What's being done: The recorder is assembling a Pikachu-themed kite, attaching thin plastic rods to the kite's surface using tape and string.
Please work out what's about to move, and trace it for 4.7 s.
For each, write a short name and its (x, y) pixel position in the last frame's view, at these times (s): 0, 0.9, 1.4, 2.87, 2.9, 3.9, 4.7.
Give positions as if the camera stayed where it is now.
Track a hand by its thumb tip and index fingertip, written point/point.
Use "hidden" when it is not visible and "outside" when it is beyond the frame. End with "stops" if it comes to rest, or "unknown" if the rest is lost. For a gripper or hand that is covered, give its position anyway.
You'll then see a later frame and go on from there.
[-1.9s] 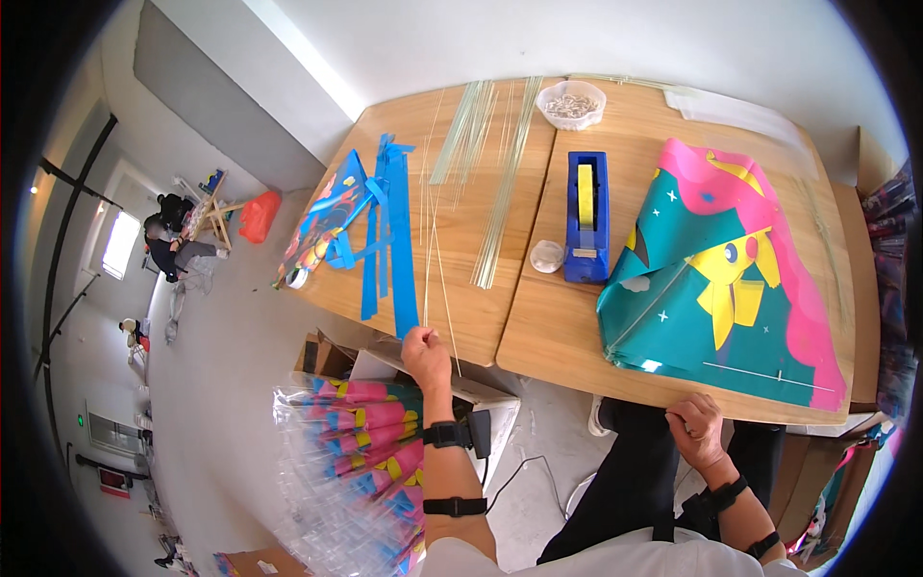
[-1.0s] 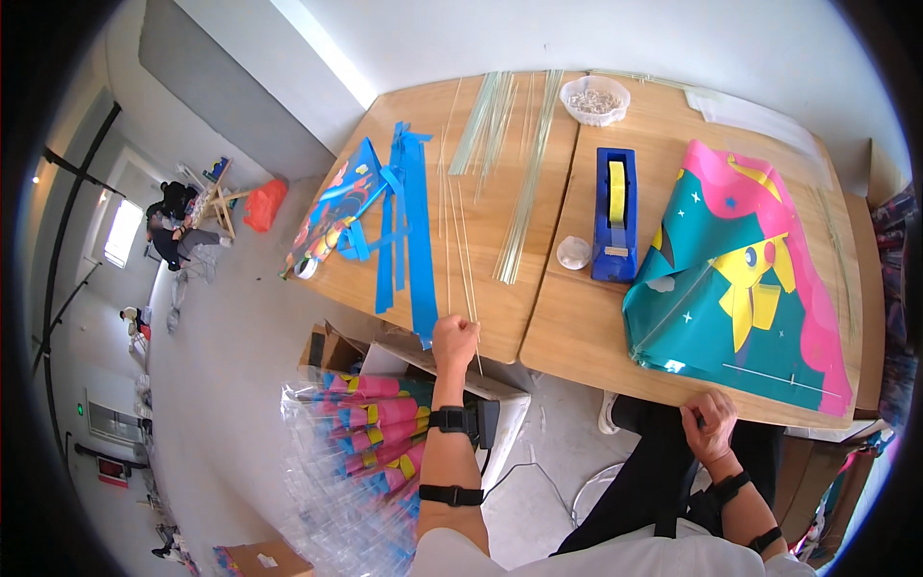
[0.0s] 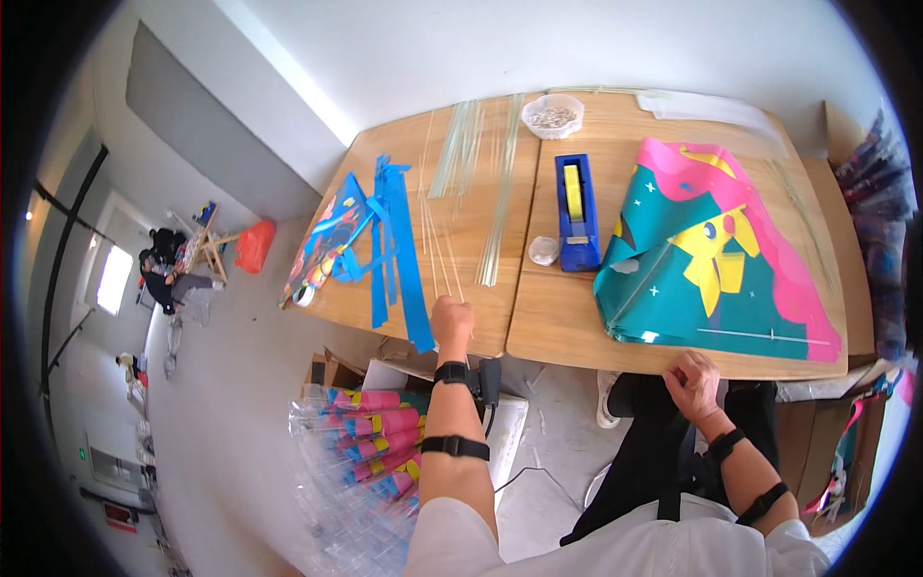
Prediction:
long thin plastic rod: (440, 257) (589, 331) (588, 328) (587, 330) (586, 331) (564, 335) (569, 319)
long strip of clear tape: hidden hidden hidden (580, 448) (580, 449) (548, 439) (556, 400)
left hand: (464, 305)/(458, 310) (582, 425)/(575, 427) (544, 243)/(540, 241) (577, 487)/(574, 493) (577, 488)/(574, 494) (557, 496)/(552, 500) (559, 499)/(557, 500)
right hand: (671, 373)/(678, 374) (585, 400)/(587, 410) (582, 404)/(585, 410) (585, 397)/(591, 403) (587, 399)/(592, 406) (578, 404)/(583, 409) (584, 295)/(584, 303)

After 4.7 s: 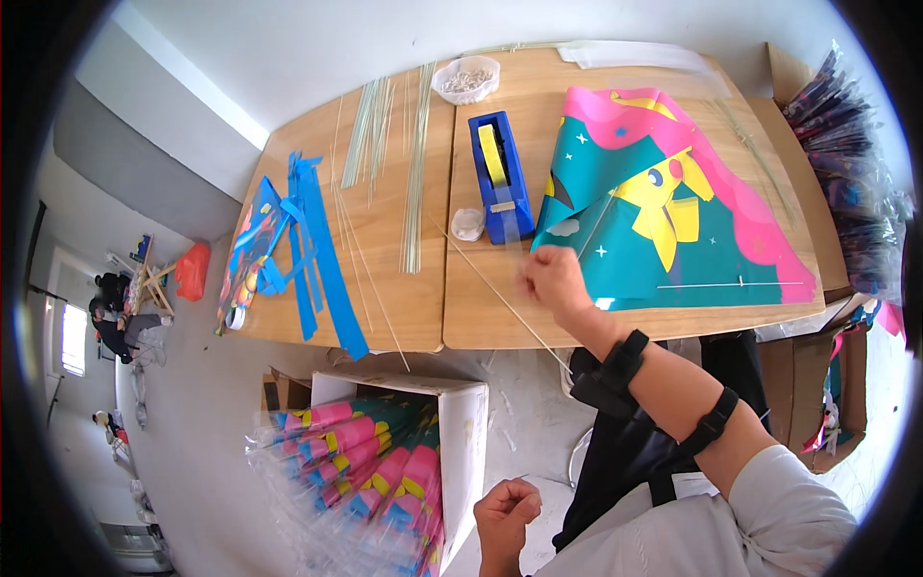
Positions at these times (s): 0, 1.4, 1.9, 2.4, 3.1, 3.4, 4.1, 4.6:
long strip of clear tape: (508, 392) (505, 366) (546, 338) (718, 340) (733, 292) stops
left hand: (535, 497)/(533, 498) (512, 497)/(513, 501) (477, 495)/(476, 493) (583, 396)/(580, 398) (612, 296)/(612, 298) (609, 293)/(608, 294) (619, 290)/(617, 292) (628, 293)/(624, 295)
right hand: (519, 268)/(521, 277) (501, 226)/(507, 227) (611, 223)/(620, 224) (797, 323)/(799, 324) (799, 292)/(803, 295) stops

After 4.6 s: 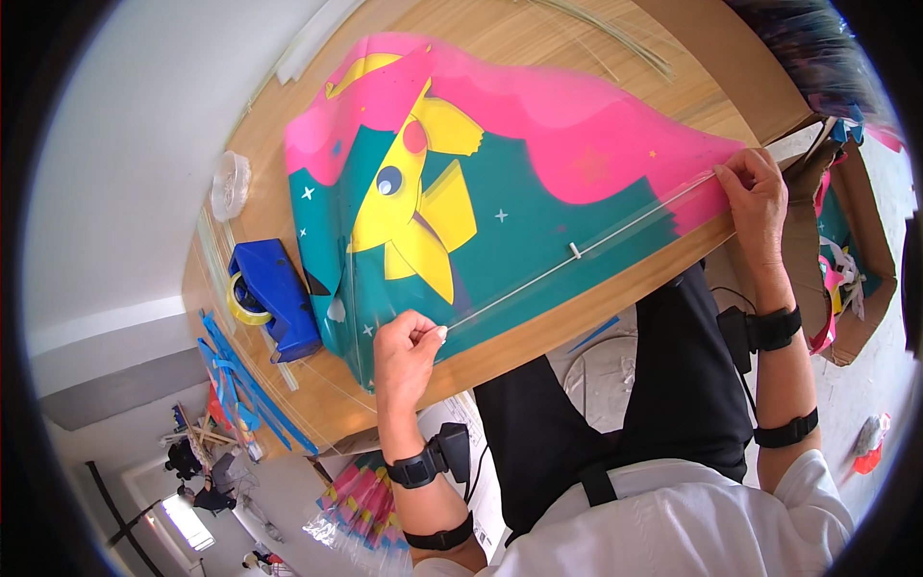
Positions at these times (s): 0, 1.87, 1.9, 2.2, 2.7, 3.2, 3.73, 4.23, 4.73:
left hand: (441, 330)/(435, 335) (512, 350)/(463, 310) (512, 351)/(462, 311) (322, 378)/(295, 373) (294, 320)/(277, 307) (286, 339)/(267, 328) (280, 333)/(280, 333) (280, 350)/(278, 356) (290, 350)/(290, 360)
right hand: (722, 169)/(733, 173) (694, 230)/(709, 164) (697, 227)/(712, 162) (707, 221)/(726, 156) (715, 209)/(733, 153) (714, 203)/(734, 148) (583, 285)/(592, 287) (581, 278)/(591, 282) unknown

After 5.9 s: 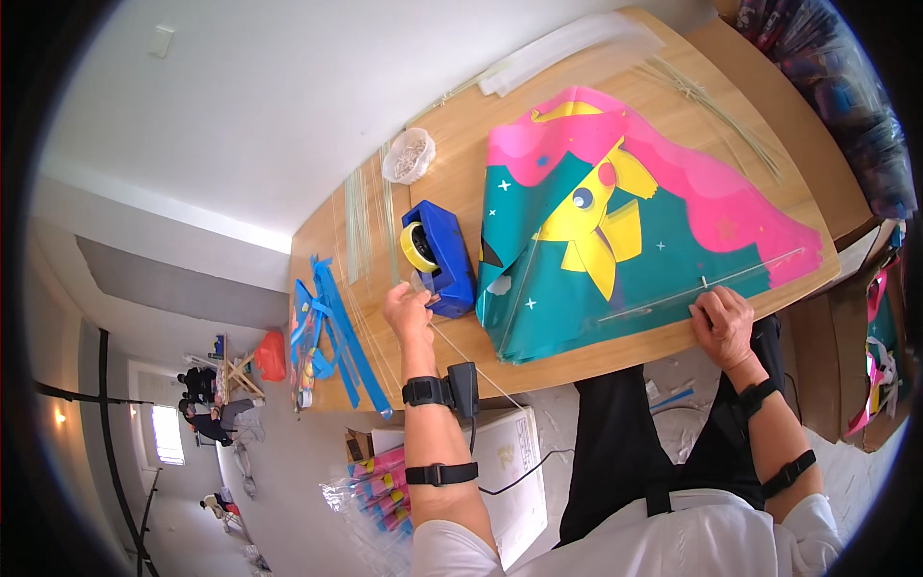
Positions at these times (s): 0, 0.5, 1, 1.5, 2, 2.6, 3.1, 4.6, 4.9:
small piece of clear tape: hidden hidden (462, 321) (673, 287) (715, 280) (727, 294) (725, 291) (715, 285) (714, 281)
small piece of clear tape: hidden hidden hidden (641, 282) (686, 270) (707, 255) (694, 249) (715, 239) (688, 222)
left hand: (426, 291)/(407, 284) (426, 307)/(411, 306) (457, 320)/(452, 323) (643, 294)/(642, 286) (681, 273)/(684, 274) (697, 258)/(700, 261) (722, 286)/(694, 254) (705, 280)/(720, 243) (693, 265)/(693, 223)
right hand: (700, 307)/(708, 309) (703, 306)/(710, 307) (700, 309)/(708, 310) (732, 316)/(737, 313) (741, 311)/(743, 299) (734, 295)/(737, 290) (744, 300)/(733, 297) (729, 322)/(724, 297) (720, 328)/(725, 291)

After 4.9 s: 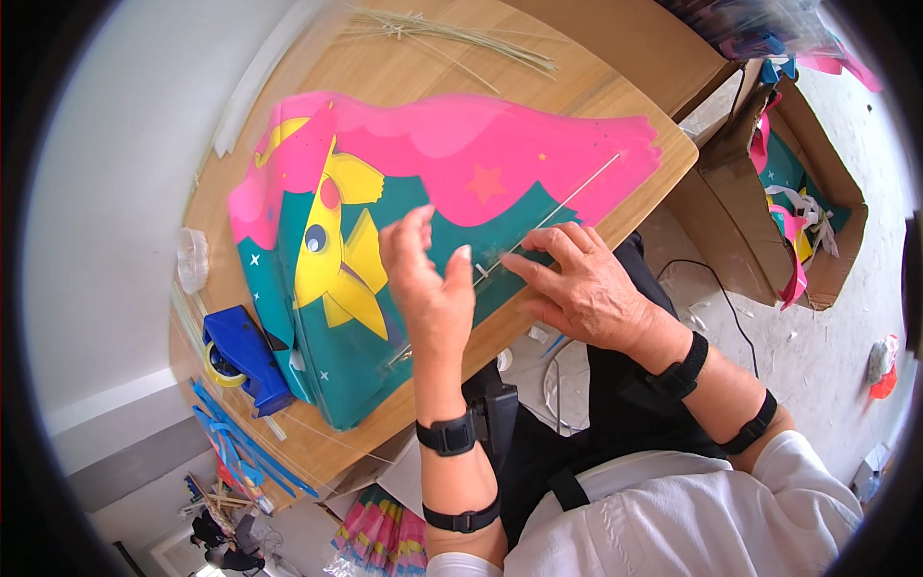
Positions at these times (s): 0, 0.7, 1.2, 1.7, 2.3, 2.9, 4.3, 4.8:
teal and pink Pikachu kite sheet: (375, 245) (375, 245) (375, 245) (375, 245) (375, 245) (375, 245) (361, 224) (311, 238)
small piece of clear tape: (430, 206) (458, 282) (470, 283) (471, 282) (470, 281) (470, 281) hidden hidden
left hand: (461, 254)/(430, 209) (450, 304)/(458, 289) (463, 304)/(470, 291) (466, 304)/(471, 291) (460, 314)/(446, 287) (516, 329)/(458, 282) (382, 318)/(374, 322) (266, 332)/(246, 333)
right hand: (535, 308)/(517, 266) (533, 294)/(525, 283) (531, 307)/(519, 293) (520, 314)/(498, 292) (518, 318)/(496, 289) (563, 230)/(558, 206) (551, 65)/(552, 87) (487, 89)/(494, 91)

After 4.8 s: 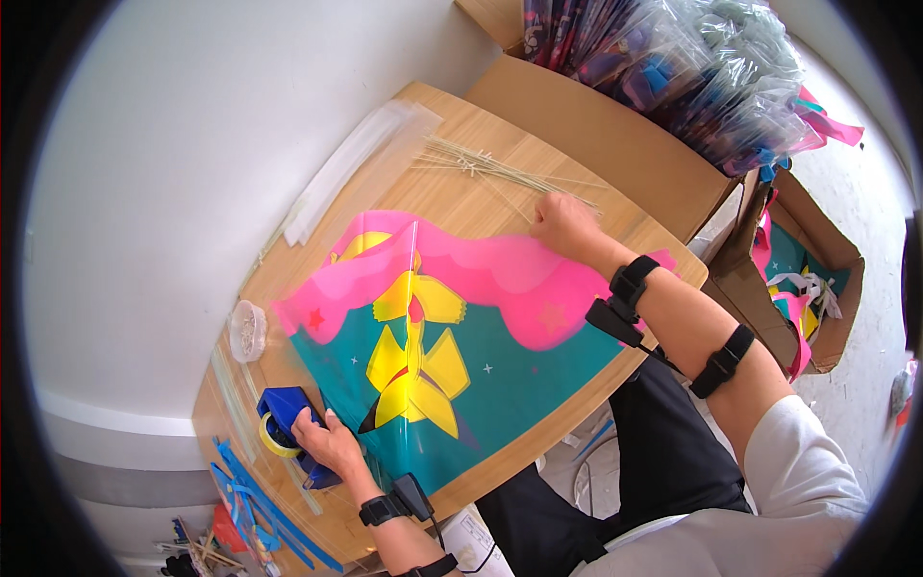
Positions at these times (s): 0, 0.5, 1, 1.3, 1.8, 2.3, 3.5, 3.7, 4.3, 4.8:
short rod with white connector: hidden hidden hidden (478, 315) (526, 337) (547, 380) stops
left hand: (326, 414)/(306, 411) (444, 426)/(430, 414) (462, 425)/(448, 415) (505, 394)/(504, 393) (498, 438)/(492, 431) (478, 454)/(473, 450) (526, 410)/(525, 409) (524, 412)/(523, 409) (532, 406)/(529, 405) (543, 393)/(543, 391)
right hand: (544, 227)/(548, 228) (544, 180)/(546, 173) (541, 196)/(545, 197) (543, 374)/(552, 376) (540, 450)/(550, 445) (567, 383)/(562, 377) (559, 391)/(561, 389) (559, 391)/(558, 388) (569, 377)/(571, 376) (566, 378)/(573, 376)

